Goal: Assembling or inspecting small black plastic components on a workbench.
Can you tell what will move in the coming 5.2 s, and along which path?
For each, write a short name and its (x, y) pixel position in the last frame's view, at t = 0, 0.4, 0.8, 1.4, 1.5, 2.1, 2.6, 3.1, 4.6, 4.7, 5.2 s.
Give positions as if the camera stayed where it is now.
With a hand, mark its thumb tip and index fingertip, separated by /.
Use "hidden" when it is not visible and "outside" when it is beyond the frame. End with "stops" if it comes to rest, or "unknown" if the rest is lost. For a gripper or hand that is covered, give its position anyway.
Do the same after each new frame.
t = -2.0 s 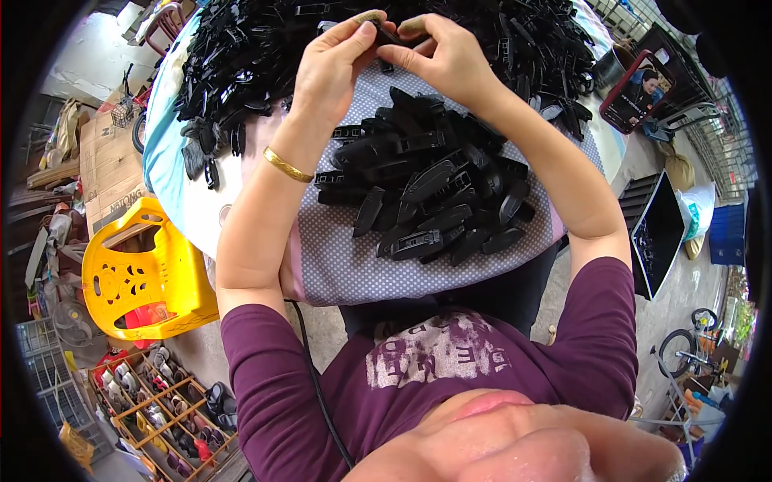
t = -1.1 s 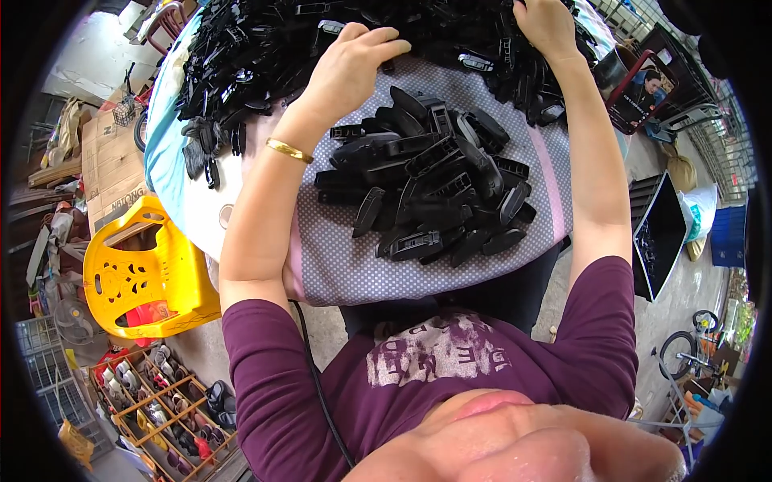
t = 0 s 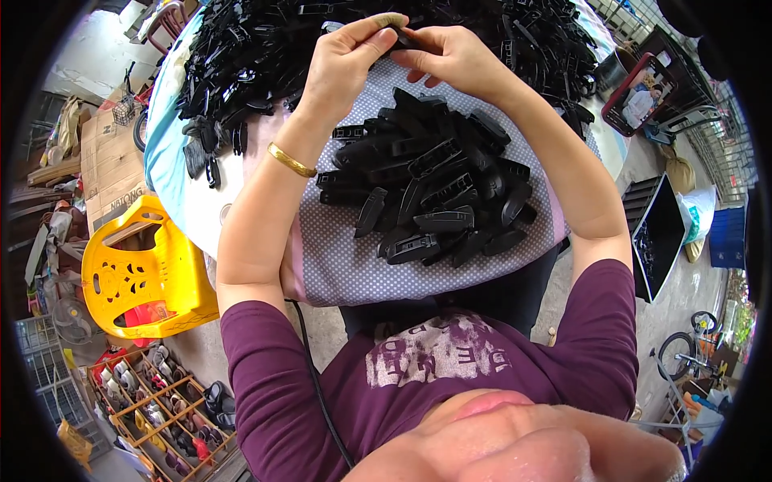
black plastic clip: (478, 63) (478, 63) (478, 63) (449, 62) (445, 61) (413, 25) (418, 28) hidden (418, 146) stops
left hand: (382, 33)/(392, 18) (421, 87)/(444, 56) (451, 85)/(456, 64) (435, 70)/(447, 56) (432, 69)/(442, 55) (392, 28)/(392, 13) (401, 19)/(407, 6) (458, 127)/(480, 96) (407, 31)/(408, 14) (408, 32)/(408, 15) (406, 15)/(417, 5)
right hand: (393, 57)/(396, 44) (485, 12)/(491, 21) (516, 15)/(531, 17) (464, 6)/(469, 6) (458, 13)/(460, 7) (422, 35)/(417, 18) (409, 46)/(405, 38) (549, 19)/(567, 26) (439, 35)/(442, 17) (441, 35)/(444, 17) (422, 44)/(428, 32)

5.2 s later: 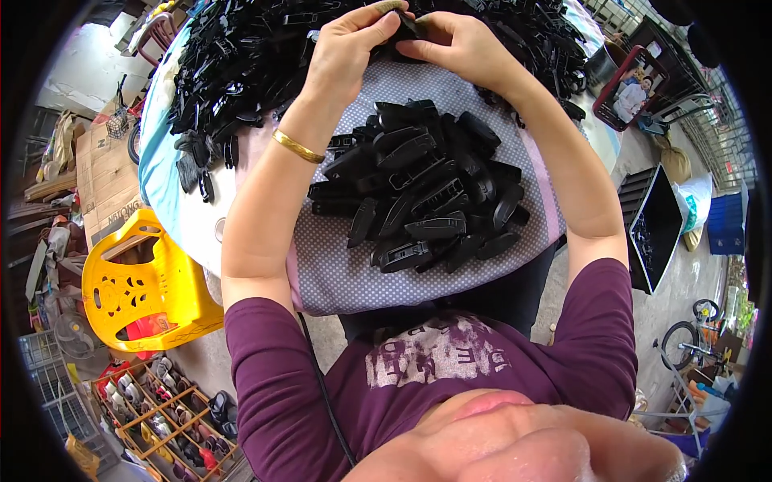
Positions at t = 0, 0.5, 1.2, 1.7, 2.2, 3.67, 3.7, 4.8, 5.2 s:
black plastic clip: hidden hidden (410, 63) (403, 23) (411, 21) hidden hidden hidden hidden
black plastic clip: hidden hidden hidden (460, 68) (460, 68) (460, 60) (459, 60) (407, 32) (403, 37)
left hand: (389, 20)/(399, 10) (428, 65)/(443, 38) (394, 71)/(406, 53) (379, 20)/(391, 19) (396, 26)/(403, 8) (464, 74)/(469, 61) (465, 73)/(470, 58) (392, 36)/(388, 12) (387, 29)/(384, 4)
right hand: (405, 49)/(412, 37) (492, 24)/(480, 5) outside (424, 14)/(409, 8) (425, 5)/(415, 12) (534, 27)/(540, 21) (532, 27)/(539, 22) (416, 23)/(408, 20) (405, 33)/(412, 19)

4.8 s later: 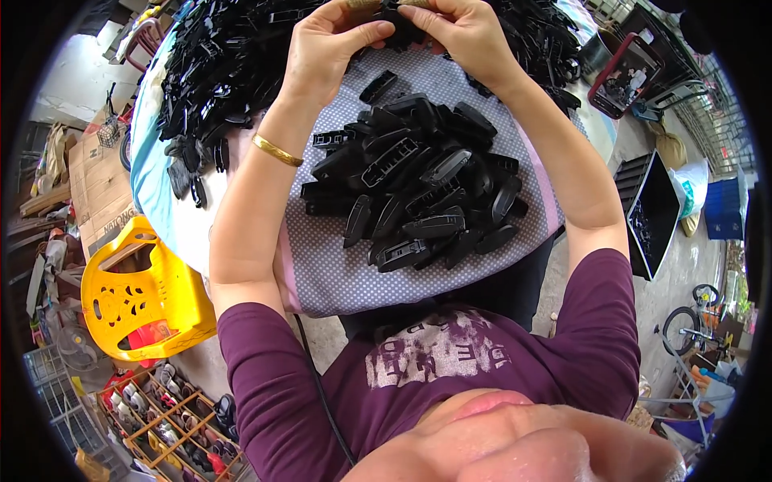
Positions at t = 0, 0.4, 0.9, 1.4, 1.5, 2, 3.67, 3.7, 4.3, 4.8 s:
black plastic clip: (396, 24) (392, 29) (392, 25) (407, 75) (409, 86) (420, 133) (420, 133) (420, 133) hidden hidden
black plastic clip: hidden hidden hidden hidden hidden hidden (391, 17) (389, 18) (416, 151) (416, 151)
left hand: (381, 29)/(375, 5) (375, 22)/outside (358, 21)/outside (428, 158)/(462, 106) (423, 125)/(445, 82) (335, 40)/(338, 16) (368, 7)/outside (360, 9)/outside (398, 110)/(409, 72) (360, 82)/(357, 64)
right hand: (405, 14)/(397, 12) (394, 25)/(401, 11) (378, 52)/(379, 38) (541, 10)/outside (537, 11)/outside outside (381, 49)/(387, 35) (379, 49)/(385, 33) outside (431, 10)/(427, 1)

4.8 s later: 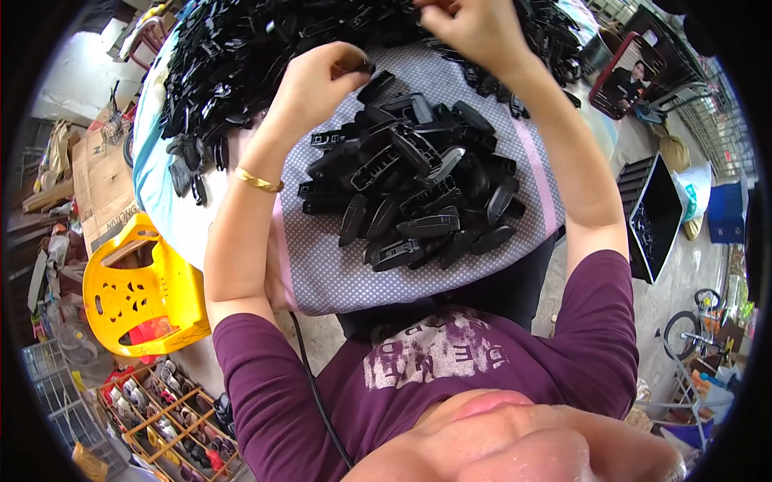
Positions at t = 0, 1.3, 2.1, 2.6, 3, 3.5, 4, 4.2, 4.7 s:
bunch of black plastic clips: (414, 182) (414, 182) (414, 182) (414, 182) (422, 194) (478, 268) hidden hidden hidden
large heap of black plastic parts: (540, 42) (540, 42) (540, 42) (540, 42) (540, 42) (540, 42) (540, 42) (540, 42) (503, 42)
black plastic clip: (359, 69) (372, 38) (366, 39) (345, 49) hidden hidden hidden hidden hidden
left hand: (360, 81)/(357, 63) (364, 50)/(362, 26) (338, 36)/(351, 18) (310, 28)/(322, 10) (353, 147)/(337, 106) (469, 255)/(461, 200) (496, 343)/(516, 329) (485, 339)/(506, 329) (442, 139)/(456, 118)
right hand: (431, 9)/outside (390, 42)/(378, 23) (366, 63)/(376, 43) (388, 42)/(373, 59) (406, 86)/(382, 107) (509, 222)/(476, 190) (557, 305)/(544, 289) (560, 307)/(544, 295) (528, 27)/outside

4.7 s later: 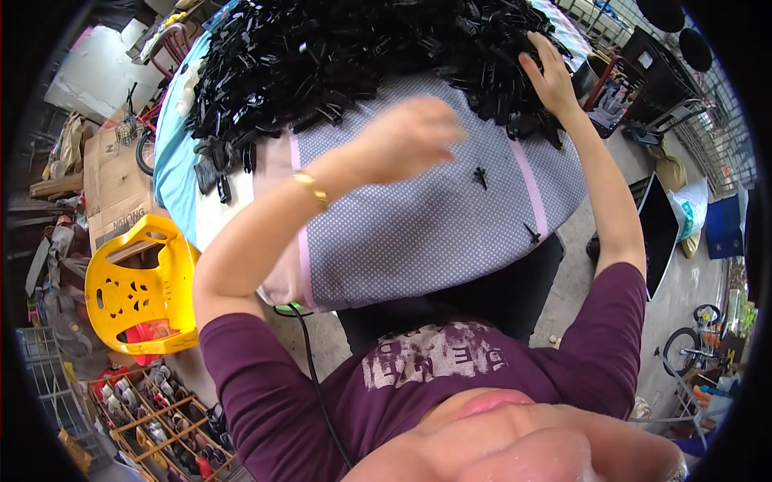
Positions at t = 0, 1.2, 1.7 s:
large heap of black plastic parts: (501, 72) (410, 65) (389, 81)
left hand: (446, 156)/(458, 138) (400, 142)/(417, 128) (507, 164)/(503, 148)
right hand: (523, 58)/(531, 32) (412, 21)/(427, 37) (502, 48)/(515, 34)

